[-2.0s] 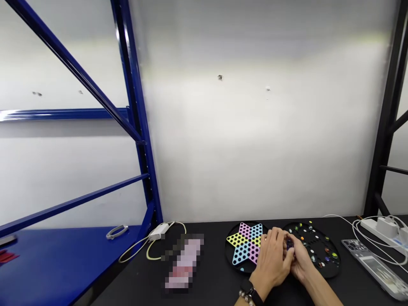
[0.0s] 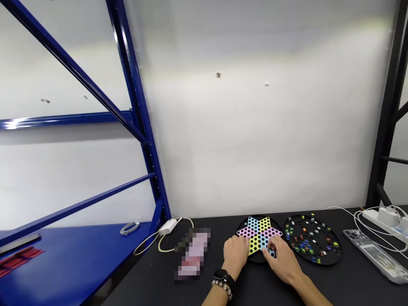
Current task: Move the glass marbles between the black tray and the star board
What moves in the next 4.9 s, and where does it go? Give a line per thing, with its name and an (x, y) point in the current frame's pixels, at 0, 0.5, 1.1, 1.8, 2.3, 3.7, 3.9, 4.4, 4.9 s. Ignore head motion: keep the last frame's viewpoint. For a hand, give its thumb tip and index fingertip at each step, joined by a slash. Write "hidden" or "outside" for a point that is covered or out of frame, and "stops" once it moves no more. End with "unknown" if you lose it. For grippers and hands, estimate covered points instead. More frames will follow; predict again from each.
left hand: (246, 239)/(244, 243) (239, 216)/(243, 230) (275, 240)/(276, 228) (250, 254)/(251, 236) unknown
right hand: (264, 248)/(269, 254) (271, 228)/(274, 242) (300, 216)/(305, 230) (263, 259)/(262, 240) (264, 259)/(263, 239) (307, 228)/(307, 229) (316, 222)/(315, 223) (307, 234)/(308, 232) (308, 224)/(306, 231)

